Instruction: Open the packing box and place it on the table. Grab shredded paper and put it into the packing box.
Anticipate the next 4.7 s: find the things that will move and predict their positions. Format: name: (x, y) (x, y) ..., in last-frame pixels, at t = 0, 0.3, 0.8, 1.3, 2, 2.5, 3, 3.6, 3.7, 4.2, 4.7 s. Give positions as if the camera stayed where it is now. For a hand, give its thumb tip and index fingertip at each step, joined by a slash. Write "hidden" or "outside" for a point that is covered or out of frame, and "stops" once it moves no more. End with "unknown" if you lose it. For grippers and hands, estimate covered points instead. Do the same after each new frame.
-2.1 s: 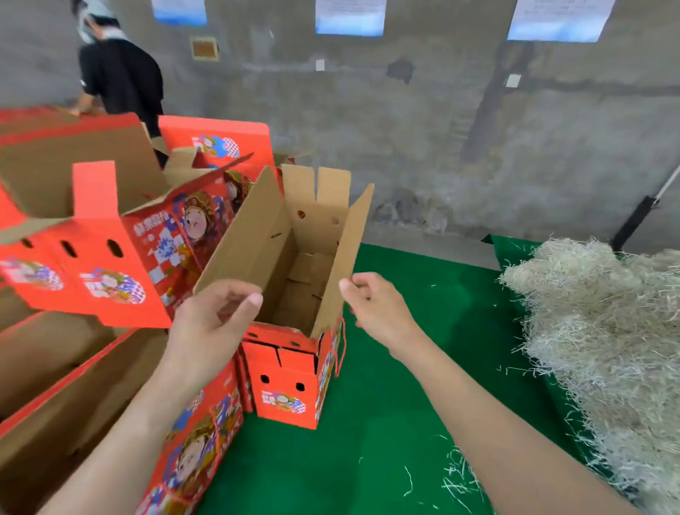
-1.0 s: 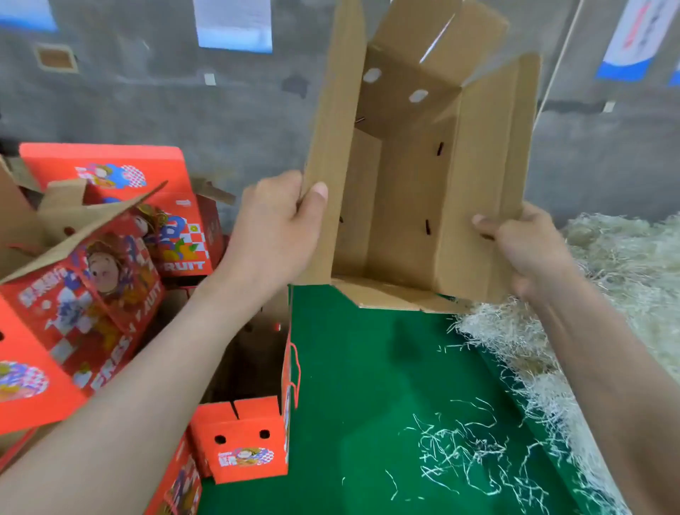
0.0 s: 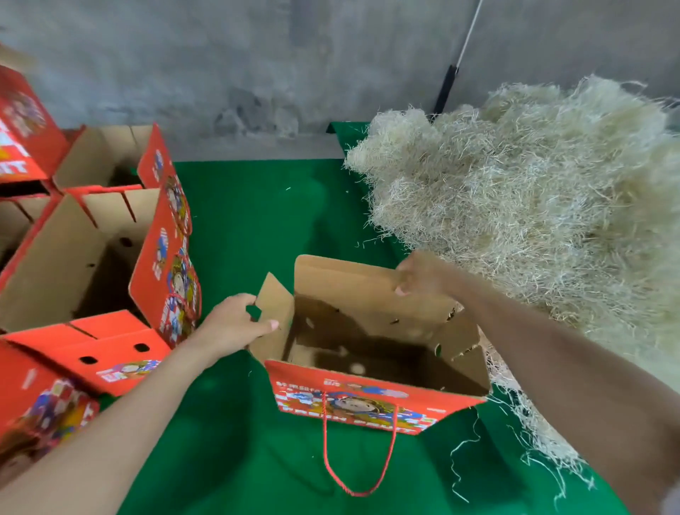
red cardboard fruit box: (367, 356) (363, 359) (335, 366) (311, 368) (324, 340) stops
bunch of shredded paper: hidden hidden hidden hidden (521, 143) (497, 171) (504, 167) (524, 140) (514, 145) (523, 168) (471, 144)
left hand: (278, 322)/(268, 310) (261, 333)/(262, 343) (248, 334)/(245, 344) (339, 274)/(327, 258) (550, 147)/(477, 140) (485, 157)/(481, 163) (527, 149)/(508, 152) (549, 121)/(532, 125) (550, 129)/(525, 134) (555, 141)/(531, 149) (507, 105)/(489, 107)
right hand: (398, 292)/(403, 288) (389, 267)/(394, 267) (427, 296)/(414, 277) (455, 256)/(446, 235) (533, 155)/(543, 129) (570, 169)/(557, 141) (511, 196)/(496, 165) (545, 166)/(549, 100) (542, 168)/(531, 130) (561, 184)/(555, 144) (560, 214)/(543, 209)

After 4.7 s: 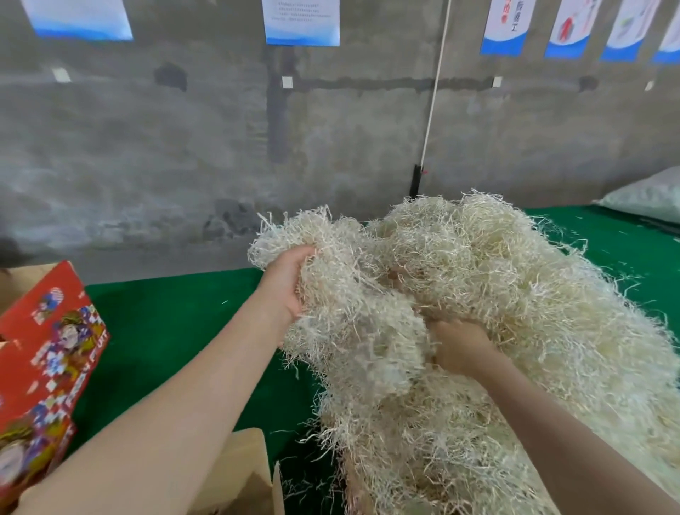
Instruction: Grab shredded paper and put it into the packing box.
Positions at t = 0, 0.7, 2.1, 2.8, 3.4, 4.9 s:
bunch of shredded paper: (319, 281) (330, 299) (94, 259) (117, 320) (118, 340) outside
left hand: (323, 251)/(319, 249) (351, 325)/(348, 293) (134, 285)/(102, 269) (143, 318)/(154, 305) (145, 342)/(148, 332) outside
right hand: (447, 346)/(432, 338) (391, 306)/(378, 301) (220, 266)/(209, 261) (210, 397)/(229, 330) (462, 289)/(470, 280) outside

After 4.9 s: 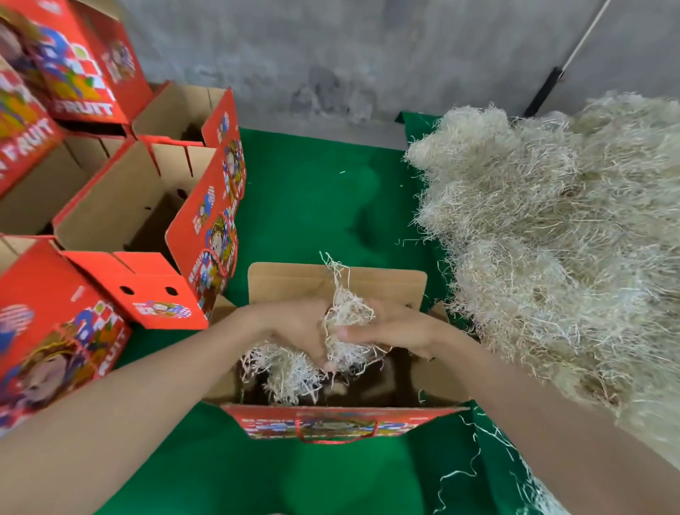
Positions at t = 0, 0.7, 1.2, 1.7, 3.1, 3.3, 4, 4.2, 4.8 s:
bunch of shredded paper: (317, 348) (345, 368) (332, 339) (350, 353) (356, 344) (348, 346) (332, 389) stops
left hand: (330, 371)/(332, 326) (331, 368)/(345, 354) (302, 314)/(303, 308) (336, 337)/(311, 302) (344, 339)/(338, 328) (302, 345)/(305, 320) (293, 388)/(278, 385) (285, 379)/(285, 370) (282, 419)/(302, 410)
right hand: (331, 329)/(334, 309) (367, 335)/(378, 333) (391, 336)/(381, 321) (378, 331)/(382, 336) (348, 319)/(350, 315) (373, 348)/(379, 325) (353, 362)/(360, 357) (364, 373)/(365, 369) (392, 412)/(379, 406)

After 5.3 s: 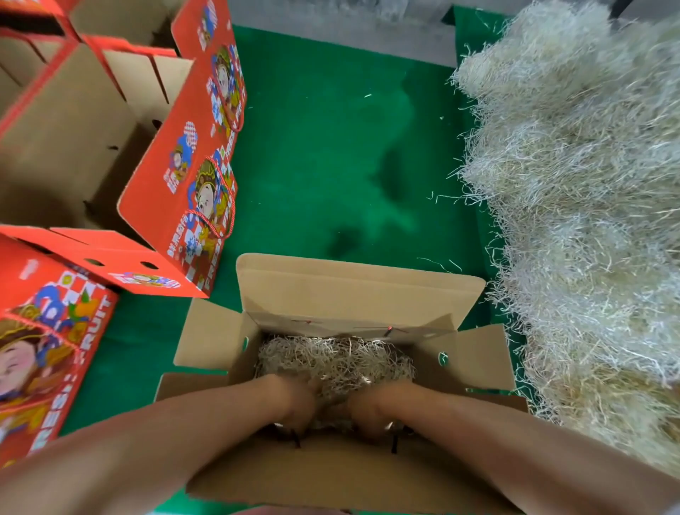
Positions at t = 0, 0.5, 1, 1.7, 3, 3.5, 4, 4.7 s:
red cardboard fruit box: (342, 382) (342, 382) (342, 382) (342, 382) (342, 382) (342, 382) (351, 365) (394, 266)
bunch of shredded paper: (336, 377) (335, 391) (330, 388) (334, 381) (340, 387) (331, 400) (344, 389) (374, 271)
left hand: (299, 421)/(325, 393) (278, 372)/(285, 367) (263, 405)/(277, 386) (290, 356)/(299, 350) (305, 380)/(327, 375) (318, 346)/(315, 357) (325, 321)/(326, 308) (350, 279)/(358, 233)
right hand: (369, 424)/(329, 416) (350, 373)/(328, 371) (344, 387)/(312, 374) (320, 404)/(289, 397) (381, 382)/(372, 370) (368, 368)/(365, 367) (414, 274)/(436, 276) (411, 328)/(403, 294)

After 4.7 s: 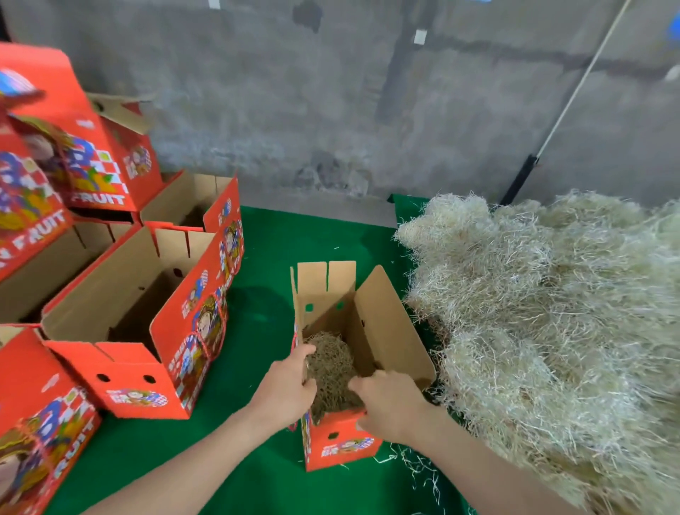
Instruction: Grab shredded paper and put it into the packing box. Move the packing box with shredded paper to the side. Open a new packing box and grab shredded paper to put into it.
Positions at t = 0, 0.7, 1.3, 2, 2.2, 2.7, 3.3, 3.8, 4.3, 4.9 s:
red cardboard fruit box: (345, 366) (349, 269) (379, 243) (382, 249) stops
red cardboard fruit box: (138, 319) (138, 319) (141, 297) (148, 315) (190, 317) (327, 432) (344, 491) (501, 421) stops
bunch of shredded paper: (329, 370) (339, 270) (368, 240) hidden hidden hidden hidden hidden hidden hidden
bunch of shredded paper: hidden hidden hidden hidden hidden hidden hidden hidden (589, 269) (581, 227)
left hand: (312, 377)/(318, 342) (270, 265)/(268, 246) (204, 255)/(205, 244) (166, 295)/(169, 285) (155, 270)/(174, 260) (259, 363)/(271, 349) (310, 390)/(317, 379) (361, 371)/(376, 373) (658, 359)/(585, 315) (644, 222)/(571, 214)
right hand: (361, 417)/(354, 390) (367, 296)/(356, 293) (385, 263)/(380, 260) (196, 292)/(194, 300) (250, 290)/(241, 298) (361, 352)/(363, 357) (362, 379)/(376, 386) (506, 409)/(498, 344) (627, 280)/(618, 265) (565, 332)/(577, 305)

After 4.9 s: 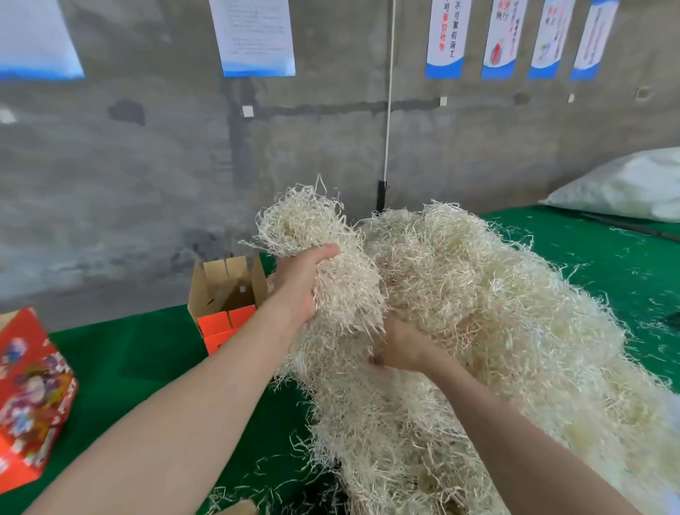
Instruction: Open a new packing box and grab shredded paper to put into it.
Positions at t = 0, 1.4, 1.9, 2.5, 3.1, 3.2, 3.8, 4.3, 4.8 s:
bunch of shredded paper: (324, 260) (278, 223) (90, 294) outside outside outside outside outside outside
left hand: (349, 246)/(325, 248) (288, 207)/(297, 210) (128, 286)/(139, 284) (59, 453)/(84, 408) outside outside outside outside outside
right hand: (368, 352)/(376, 319) (302, 311)/(340, 213) (205, 358)/(206, 344) outside/(6, 392) outside outside outside outside outside

